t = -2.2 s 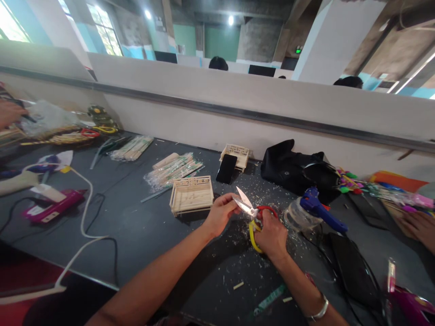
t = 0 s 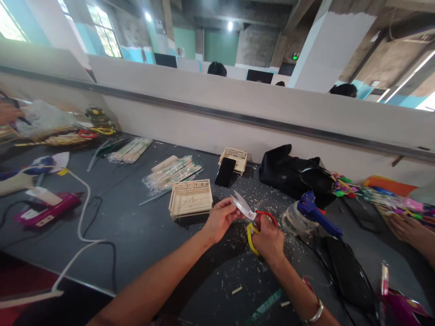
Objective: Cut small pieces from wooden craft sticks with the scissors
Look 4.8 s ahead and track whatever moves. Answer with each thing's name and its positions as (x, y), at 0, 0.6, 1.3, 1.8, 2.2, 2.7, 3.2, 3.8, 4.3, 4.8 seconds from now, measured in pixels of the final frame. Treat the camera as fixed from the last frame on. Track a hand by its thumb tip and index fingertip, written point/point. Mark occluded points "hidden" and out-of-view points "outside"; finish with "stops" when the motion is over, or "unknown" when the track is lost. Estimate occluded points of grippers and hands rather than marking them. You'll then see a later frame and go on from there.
miniature wooden stick bench: (191, 199) (191, 199) (191, 199) (191, 199) (191, 199) (191, 199) (191, 199) (195, 200) (192, 199) (198, 193)
left hand: (240, 205)/(236, 208) (241, 206)/(236, 208) (239, 208)/(235, 209) (238, 207)/(235, 209) (239, 206)/(235, 208) (238, 206)/(235, 208) (241, 203)/(237, 208) (191, 196)/(194, 200) (176, 198)/(180, 189) (180, 190)/(185, 181)

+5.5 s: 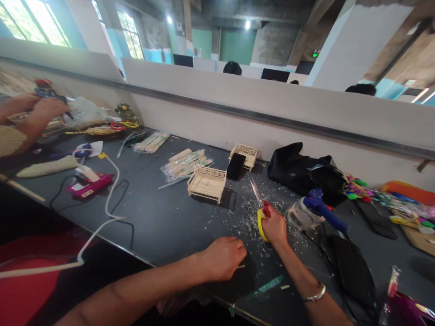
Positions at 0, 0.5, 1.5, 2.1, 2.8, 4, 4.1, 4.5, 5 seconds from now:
red and yellow handled scissors: (262, 204) (263, 204) (254, 213) (253, 215) stops
short wooden stick piece: (241, 266) (241, 244) (241, 196) (243, 198) (244, 202) stops
left hand: (239, 262)/(238, 262) (244, 246)/(241, 248) (243, 198)/(242, 201) (243, 199)/(241, 203) (241, 201)/(242, 207) stops
right hand: (264, 218)/(260, 214) (264, 217)/(261, 213) (258, 224)/(256, 218) (256, 226)/(254, 221) (254, 230)/(251, 222) stops

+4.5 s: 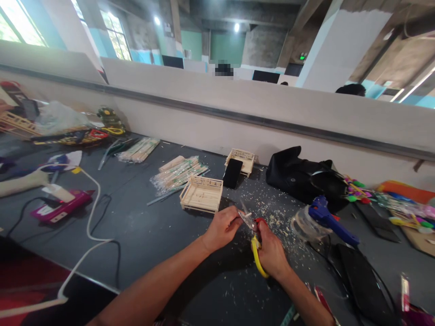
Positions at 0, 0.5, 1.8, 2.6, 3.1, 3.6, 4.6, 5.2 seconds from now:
red and yellow handled scissors: (254, 228) (254, 230) (252, 228) (251, 246) (252, 238) (252, 231) stops
short wooden stick piece: (246, 216) (247, 217) (246, 216) (246, 227) (249, 219) (247, 218) (248, 218) (242, 211)
left hand: (242, 218)/(246, 222) (243, 218)/(246, 223) (243, 216)/(243, 224) (245, 235)/(251, 230) (248, 225)/(245, 216) (245, 219)/(245, 223) stops
right hand: (258, 245)/(252, 232) (256, 245)/(251, 233) (256, 246)/(250, 232) (256, 264)/(243, 248) unknown

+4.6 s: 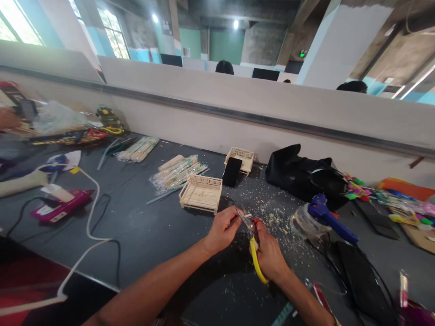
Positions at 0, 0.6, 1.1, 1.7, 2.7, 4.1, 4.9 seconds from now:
short wooden stick piece: (247, 216) (241, 210) (239, 208) (239, 213) (237, 212) stops
left hand: (243, 217)/(244, 222) (243, 214)/(243, 219) (240, 211)/(240, 210) (243, 217)/(240, 215) stops
right hand: (255, 247)/(247, 228) (252, 243)/(249, 235) (259, 238)/(257, 232) (261, 238)/(258, 230) (260, 240)/(256, 232) (259, 238)/(256, 233) (262, 235)/(259, 231)

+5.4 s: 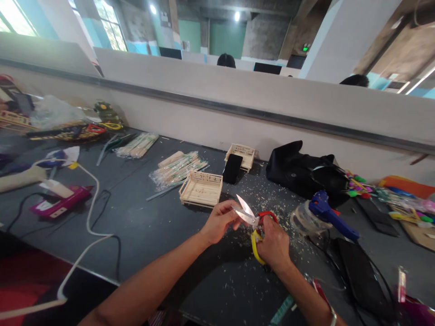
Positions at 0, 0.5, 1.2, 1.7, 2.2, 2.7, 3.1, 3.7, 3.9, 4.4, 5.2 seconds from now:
right hand: (261, 232)/(258, 228) (260, 234)/(257, 230) (258, 235)/(255, 228) (258, 237)/(255, 231) (258, 235)/(255, 226) (258, 242)/(253, 233) (256, 243)/(253, 235) (254, 241)/(253, 236) (255, 236)/(254, 233) (258, 233)/(257, 227) (259, 232)/(257, 226)

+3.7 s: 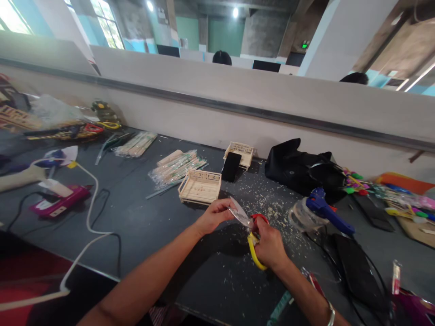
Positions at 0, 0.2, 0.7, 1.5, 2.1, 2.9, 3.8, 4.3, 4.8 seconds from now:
red and yellow handled scissors: (250, 225) (252, 223) (260, 220) (254, 218) (254, 219) (253, 219) (253, 219) (252, 218) (262, 211)
left hand: (238, 214)/(238, 215) (238, 212)/(239, 215) (239, 202)/(236, 205) (243, 207)/(240, 208) (242, 207)/(238, 209) (242, 209)/(238, 205) (241, 209)/(236, 208) (240, 210)/(237, 207) (237, 206)/(237, 207)
right hand: (252, 238)/(251, 233) (253, 233)/(252, 230) (257, 229)/(256, 224) (257, 228)/(255, 223) (257, 231)/(255, 227) (256, 231)/(255, 226) (256, 230)/(255, 227) (256, 230)/(255, 226) (259, 223)/(257, 216)

